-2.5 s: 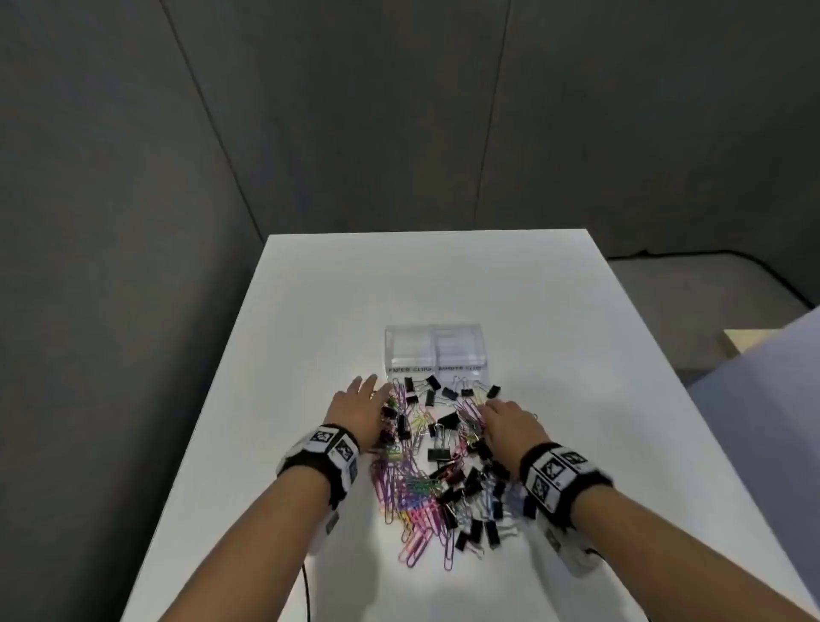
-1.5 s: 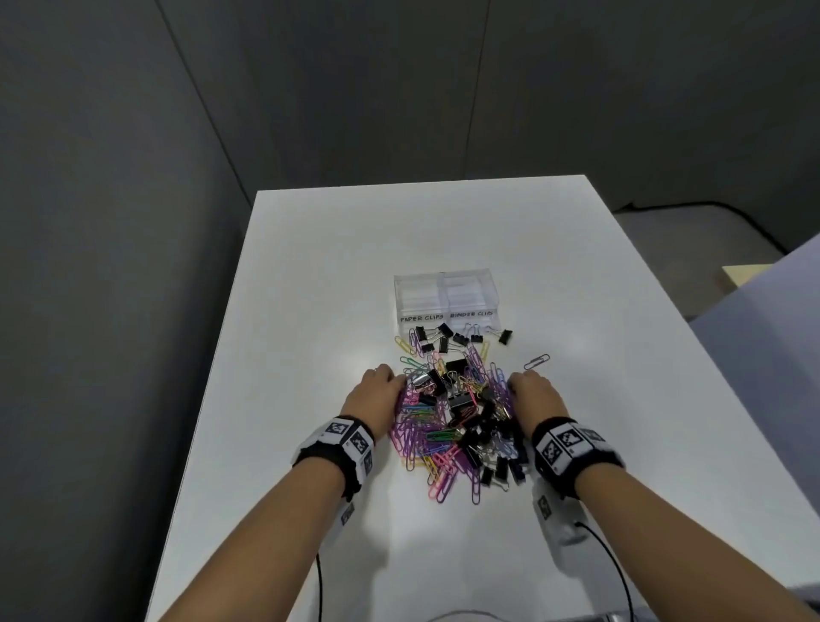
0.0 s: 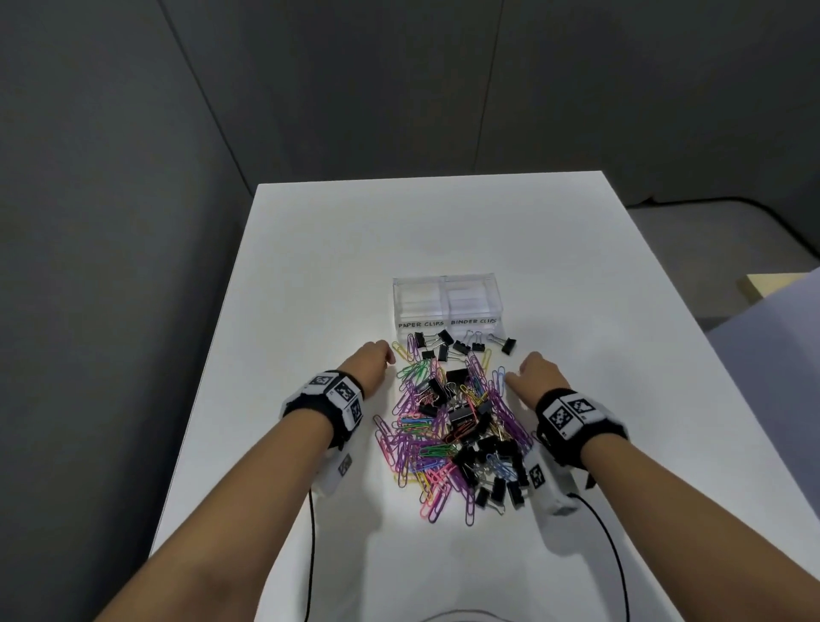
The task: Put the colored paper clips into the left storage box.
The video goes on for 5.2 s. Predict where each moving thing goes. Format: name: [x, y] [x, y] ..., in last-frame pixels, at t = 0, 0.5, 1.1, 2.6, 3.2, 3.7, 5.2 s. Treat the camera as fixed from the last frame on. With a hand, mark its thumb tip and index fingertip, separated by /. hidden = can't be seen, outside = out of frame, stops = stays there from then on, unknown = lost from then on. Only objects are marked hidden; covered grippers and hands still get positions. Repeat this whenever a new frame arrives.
small bunch of purple paper clips: hidden hidden [497, 373] [465, 311] [422, 308] stops
small bunch of pink paper clips: hidden hidden [399, 364] [394, 363] [383, 301] [421, 298] hidden
left hand: [377, 361]/[388, 359] [401, 359]/[399, 350] [381, 366]/[392, 359] [390, 340]/[389, 349] [371, 294]/[389, 294] [423, 290]/[429, 292] [425, 365]/[428, 358]
right hand: [509, 373]/[520, 379] [483, 382]/[495, 388] [495, 366]/[500, 371] [471, 309]/[478, 320] [420, 288]/[409, 284] [476, 325]/[468, 328] [484, 366]/[491, 364]

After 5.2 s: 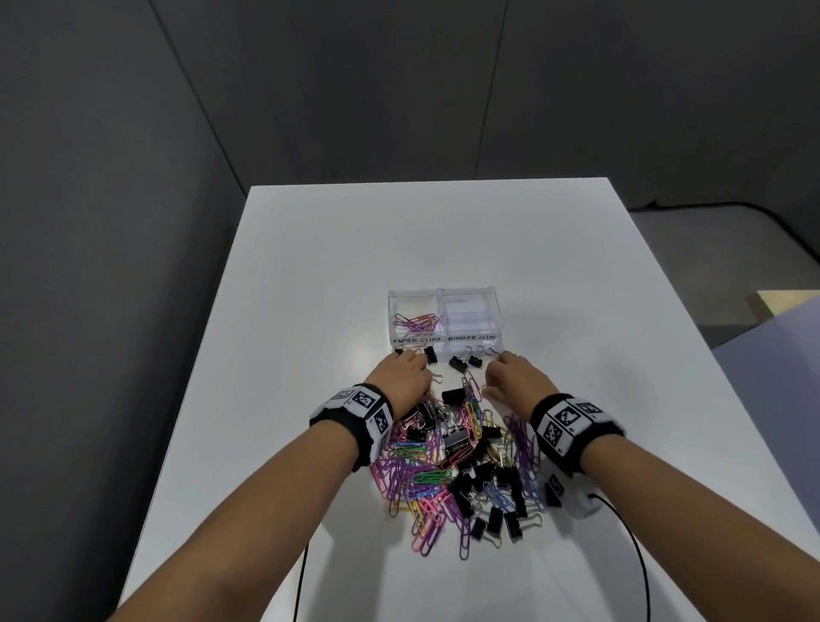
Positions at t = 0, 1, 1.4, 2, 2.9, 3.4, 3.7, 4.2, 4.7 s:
few pink and purple paper clips: hidden hidden hidden hidden hidden [531, 379] [520, 390] [501, 410] [434, 309]
left hand: [420, 384]/[423, 375] [433, 380]/[418, 387] [432, 397]/[428, 383] [404, 383]/[410, 379] [404, 374]/[403, 381] [417, 397]/[440, 397] [420, 405]/[422, 397] [402, 390]/[404, 384] [391, 328]/[382, 331]
right hand: [482, 385]/[489, 382] [464, 382]/[472, 387] [487, 346]/[489, 352] [512, 365]/[507, 370] [498, 390]/[496, 388] [537, 385]/[533, 384] [510, 437]/[544, 436] [493, 420]/[508, 426] [437, 302]/[442, 305]

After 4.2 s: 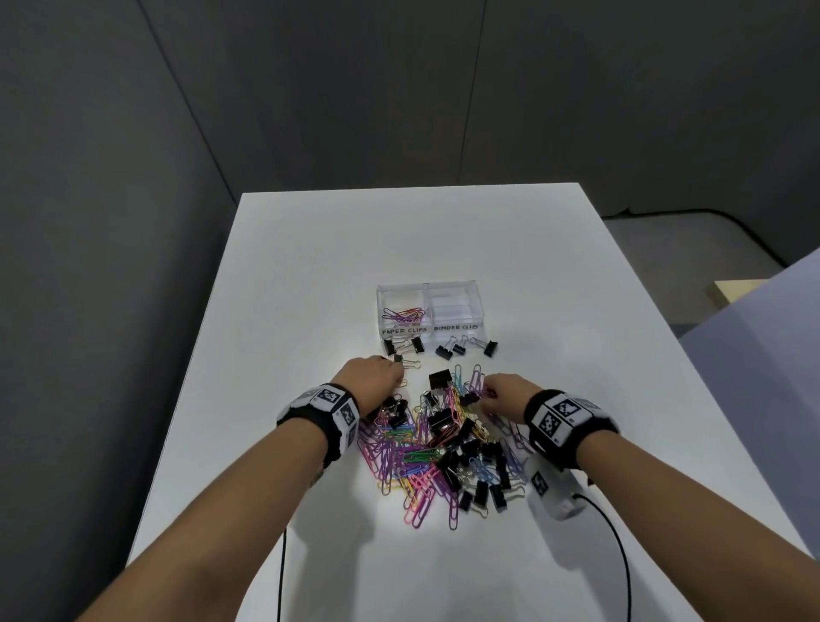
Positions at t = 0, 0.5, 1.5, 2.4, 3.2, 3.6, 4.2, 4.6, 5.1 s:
few pink and purple paper clips: [484, 391] [420, 299] hidden hidden hidden hidden hidden hidden hidden
black binder clip: hidden hidden hidden hidden [484, 399] [484, 399] [483, 391] [486, 390] [490, 372]
left hand: [392, 377]/[393, 372] [380, 316]/[372, 321] [432, 326]/[440, 324] [442, 382]/[466, 372] [404, 364]/[423, 363] [426, 371]/[410, 375] [403, 394]/[400, 385] [401, 375]/[397, 379] [340, 387]/[355, 386]
right hand: [477, 401]/[491, 405] [422, 292]/[428, 296] [480, 358]/[490, 361] [487, 364]/[487, 367] [471, 358]/[472, 361] [481, 362]/[488, 370] [481, 396]/[480, 380] [474, 401]/[481, 382] [481, 401]/[481, 395]

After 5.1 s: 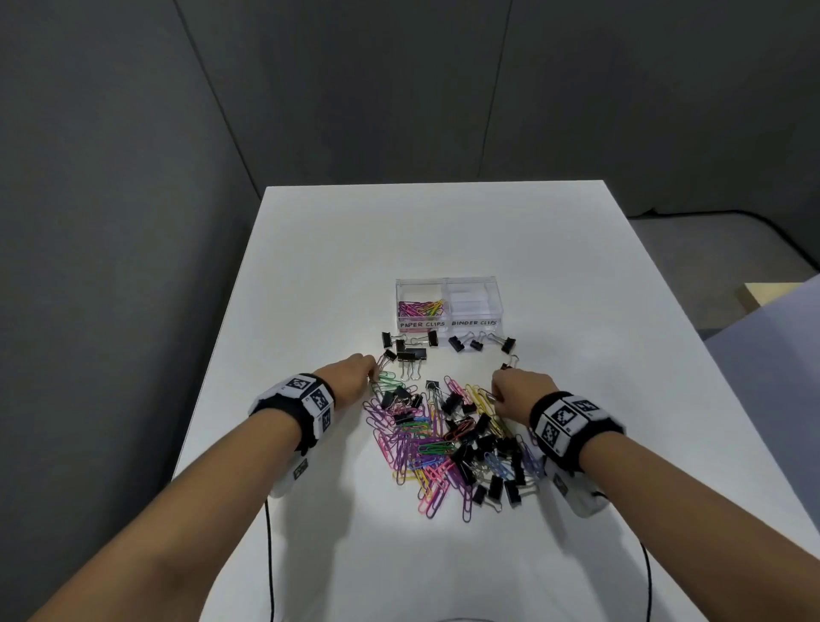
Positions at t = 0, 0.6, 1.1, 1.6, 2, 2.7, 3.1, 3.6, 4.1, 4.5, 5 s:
few pink paper clips: hidden hidden hidden hidden hidden hidden hidden hidden hidden [457, 362] [407, 303]
left hand: [358, 378]/[372, 378] [392, 387]/[391, 374] [387, 377]/[389, 380] [413, 368]/[382, 383] [389, 364]/[408, 362] [412, 406]/[414, 380] [416, 380]/[408, 369] [424, 358]/[418, 353] [412, 380]/[406, 381] [403, 376]/[405, 375] [398, 314]/[400, 313]
right hand: [497, 397]/[498, 392] [497, 402]/[498, 395] [499, 386]/[496, 382] [456, 387]/[473, 387] [444, 404]/[460, 391] [458, 394]/[484, 391] [473, 399]/[483, 393] [481, 402]/[480, 396] [480, 397]/[480, 395] [463, 359]/[467, 364] [417, 298]/[408, 288]

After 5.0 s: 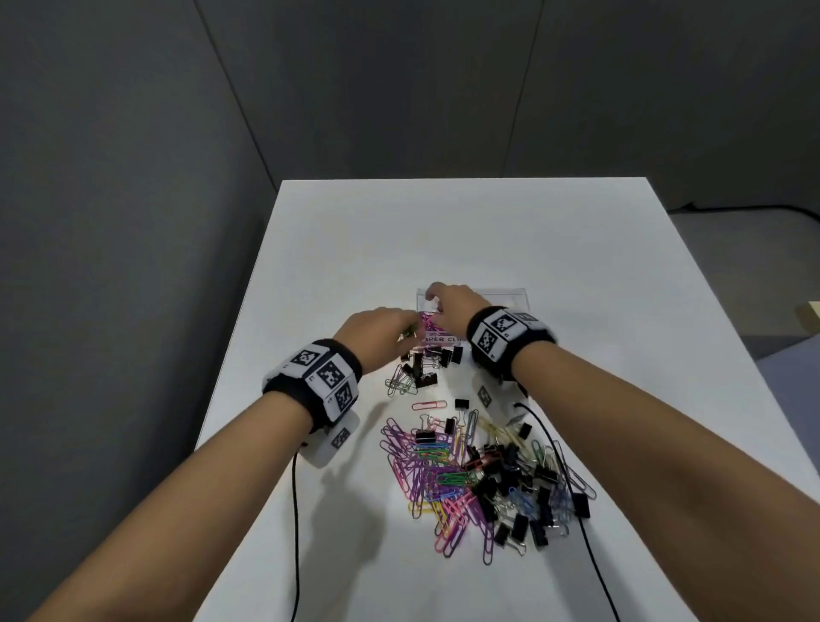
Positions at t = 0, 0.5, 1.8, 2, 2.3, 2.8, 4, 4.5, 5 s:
small bunch of green paper clips: [410, 332] [451, 322] stops
left hand: [419, 331]/[421, 329] [452, 305]/[454, 306] [397, 375]/[412, 373] [383, 385]/[395, 375] [401, 379]/[401, 372] [409, 372]/[415, 364] [419, 407]/[415, 400] [419, 396]/[428, 372] [442, 423]/[434, 411]
right hand: [440, 312]/[430, 299] [491, 366]/[489, 372] [509, 401]/[505, 403] [495, 420]/[504, 418] [494, 415]/[492, 411] [493, 416]/[499, 413] [473, 389]/[476, 376] [485, 424]/[457, 411] [474, 426]/[482, 419]

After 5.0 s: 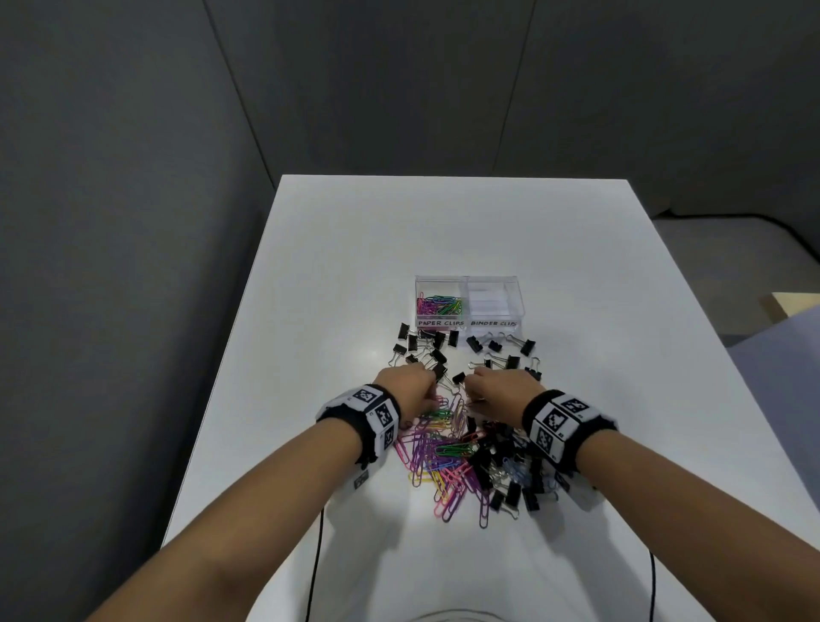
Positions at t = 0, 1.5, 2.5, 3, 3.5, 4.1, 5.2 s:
bunch of green and yellow paper clips: hidden [431, 415] [465, 281] [439, 302] stops
bunch of pink and red paper clips: hidden [396, 400] [413, 342] [413, 303] [452, 305] hidden hidden
left hand: [440, 400]/[432, 390] [397, 374]/[396, 375] [406, 339]/[413, 345] [404, 297]/[418, 298] [446, 301]/[458, 297] [432, 430]/[440, 394] [429, 392]/[432, 385]
right hand: [470, 402]/[477, 397] [426, 417]/[435, 399] [457, 279]/[459, 279] [441, 287]/[430, 275] [464, 380]/[460, 380] [467, 420]/[453, 399] [484, 376]/[480, 360]

